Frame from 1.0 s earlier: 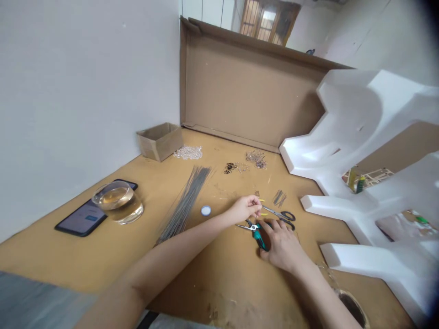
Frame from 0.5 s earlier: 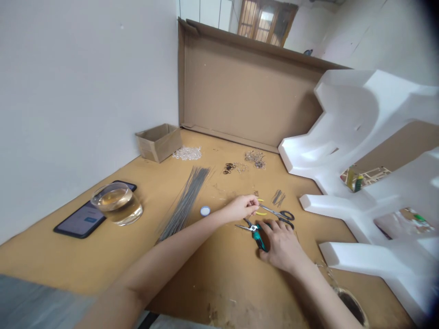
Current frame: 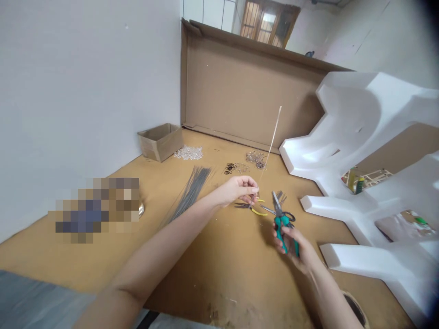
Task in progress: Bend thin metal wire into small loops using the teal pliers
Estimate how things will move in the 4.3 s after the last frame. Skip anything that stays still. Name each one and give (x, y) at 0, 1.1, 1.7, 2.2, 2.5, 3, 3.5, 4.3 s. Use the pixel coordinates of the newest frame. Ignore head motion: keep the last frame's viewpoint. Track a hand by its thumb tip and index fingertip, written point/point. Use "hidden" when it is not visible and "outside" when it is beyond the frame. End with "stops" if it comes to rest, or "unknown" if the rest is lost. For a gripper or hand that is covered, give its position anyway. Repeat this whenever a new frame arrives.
teal-handled pliers: (281, 220) (275, 219) (272, 220) (271, 220) (271, 220) (278, 216) (273, 220) (277, 220)
thin metal wire: (269, 154) (270, 191) (258, 206) (258, 209) (259, 209) (261, 182) (279, 172) (270, 178)
left hand: (260, 191)/(255, 190) (264, 204)/(262, 203) (263, 191)/(261, 192) (264, 191)/(260, 191) (261, 189)/(258, 189) (258, 196)/(255, 195) (265, 195)/(263, 194) (256, 199)/(252, 199)
right hand: (283, 228)/(274, 226) (275, 231)/(265, 218) (269, 229)/(265, 218) (270, 230)/(266, 214) (271, 230)/(266, 214) (275, 226)/(271, 217) (272, 231)/(265, 222) (276, 229)/(269, 220)

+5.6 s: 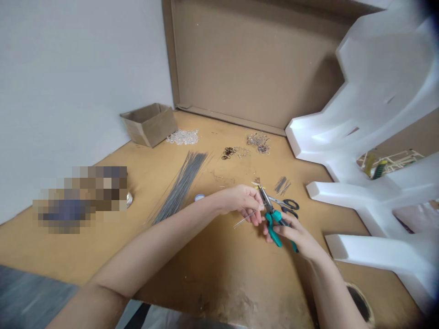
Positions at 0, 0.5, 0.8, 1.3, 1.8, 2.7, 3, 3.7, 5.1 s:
teal-handled pliers: (272, 216) (271, 217) (270, 216) (262, 215) (255, 227) (249, 234) stops
thin metal wire: (254, 214) (258, 210) (258, 210) (242, 210) (241, 183) (256, 181) (257, 181) (268, 176) (264, 189)
left hand: (263, 210)/(262, 207) (264, 211)/(262, 209) (263, 210)/(260, 209) (247, 214)/(243, 212) (245, 182)/(242, 183) (258, 187)/(253, 188) (258, 187)/(254, 188) (267, 192)/(261, 191) (268, 198)/(265, 198)
right hand: (274, 228)/(264, 220) (272, 229)/(264, 221) (270, 228)/(264, 223) (265, 226)/(262, 224) (259, 238)/(254, 223) (271, 204)/(269, 207) (262, 204)/(264, 210) (258, 209)/(255, 209) (259, 212)/(256, 211)

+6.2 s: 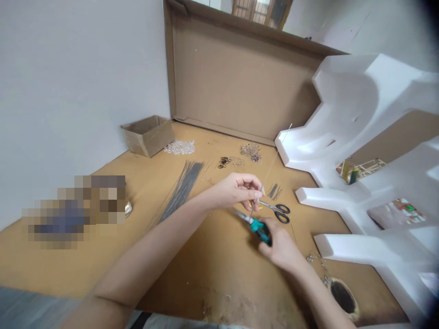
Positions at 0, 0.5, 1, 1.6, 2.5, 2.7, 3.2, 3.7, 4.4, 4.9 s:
teal-handled pliers: (256, 226) (269, 215) (271, 218) (269, 219) (263, 218) (262, 218) (262, 218) (269, 216) (254, 232) (253, 233)
thin metal wire: (264, 180) (265, 179) (257, 213) (251, 220) (247, 215) (248, 214) (250, 211) (256, 214) (257, 200) (257, 202)
left hand: (265, 195)/(260, 195) (257, 196)/(258, 197) (256, 213)/(266, 214) (255, 216)/(264, 218) (247, 216)/(256, 217) (249, 217)/(254, 217) (250, 217)/(249, 217) (260, 215)/(258, 217) (260, 205)/(259, 207) (260, 209)/(258, 211)
right hand: (263, 242)/(256, 221) (266, 223)/(260, 214) (270, 228)/(262, 220) (269, 229)/(262, 224) (264, 229)/(260, 227) (263, 227)/(258, 225) (263, 226)/(260, 226) (271, 224)/(267, 222) (257, 238)/(257, 237) (256, 239)/(256, 238)

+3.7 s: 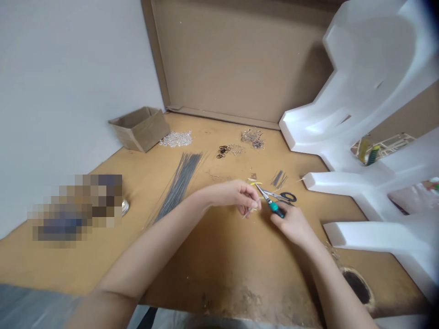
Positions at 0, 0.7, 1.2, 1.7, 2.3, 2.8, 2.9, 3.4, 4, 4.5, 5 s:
teal-handled pliers: (273, 207) (257, 224) (256, 225) (253, 226) (290, 206) (288, 207) (287, 207) (287, 205) (283, 211) (281, 214) (280, 214)
thin metal wire: (256, 207) (257, 191) (257, 194) (257, 193) (252, 184) (254, 188) (255, 189) (255, 198) (260, 207) (260, 213) (259, 218)
left hand: (259, 209)/(258, 210) (261, 197)/(259, 199) (261, 201)/(259, 203) (262, 202)/(260, 205) (254, 187)/(251, 188) (256, 193)/(252, 194) (256, 195)/(253, 195) (259, 194)/(258, 191) (266, 210)/(266, 207) (266, 215)/(272, 208) (265, 218)/(273, 212)
right hand: (274, 215)/(271, 213) (259, 231)/(260, 229) (258, 232)/(259, 231) (256, 233)/(256, 227) (294, 215)/(291, 205) (291, 216)/(288, 205) (290, 215)/(287, 204) (289, 215)/(282, 204) (284, 223)/(278, 220) (283, 225)/(273, 219) (280, 224)/(274, 222)

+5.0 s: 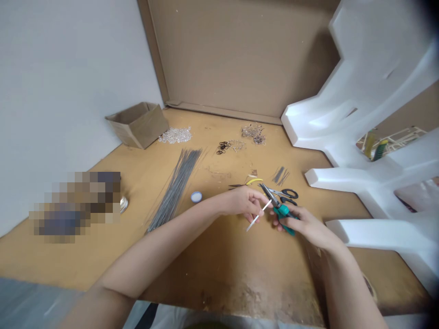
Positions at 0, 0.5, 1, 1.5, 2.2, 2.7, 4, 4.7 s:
teal-handled pliers: (281, 211) (281, 211) (275, 207) (271, 206) (272, 208) (266, 204) (272, 205) (282, 195)
thin metal wire: (259, 216) (258, 216) (253, 210) (251, 206) (253, 207) (247, 204) (249, 204) (252, 211)
left hand: (266, 216)/(274, 209) (268, 215)/(274, 209) (258, 211)/(267, 206) (254, 208)/(261, 203) (255, 210)/(266, 206) (247, 205)/(258, 203) (250, 206)/(263, 204) (258, 211)/(266, 209)
right hand: (281, 221)/(275, 219) (282, 221)/(275, 218) (276, 217)/(273, 217) (270, 214)/(266, 213) (270, 216)/(268, 216) (265, 212)/(265, 210) (272, 211)/(271, 204) (281, 201)/(283, 192)

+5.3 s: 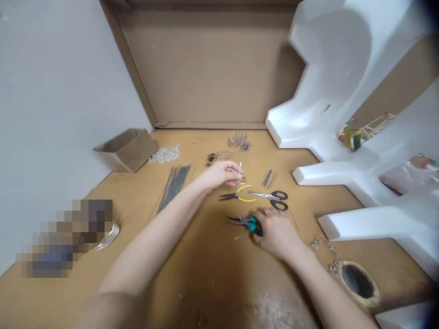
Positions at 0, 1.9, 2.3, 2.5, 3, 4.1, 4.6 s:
left hand: (242, 176)/(241, 173) (258, 204)/(262, 200) (257, 212)/(259, 209) (247, 208)/(245, 208) (266, 190)/(263, 192) (188, 192)/(186, 190) (191, 190)/(189, 190)
right hand: (256, 232)/(252, 216) (259, 233)/(257, 223) (259, 233)/(257, 223) (259, 233)/(257, 223) (259, 233)/(256, 222) (248, 231)/(248, 215) (247, 232)/(249, 217)

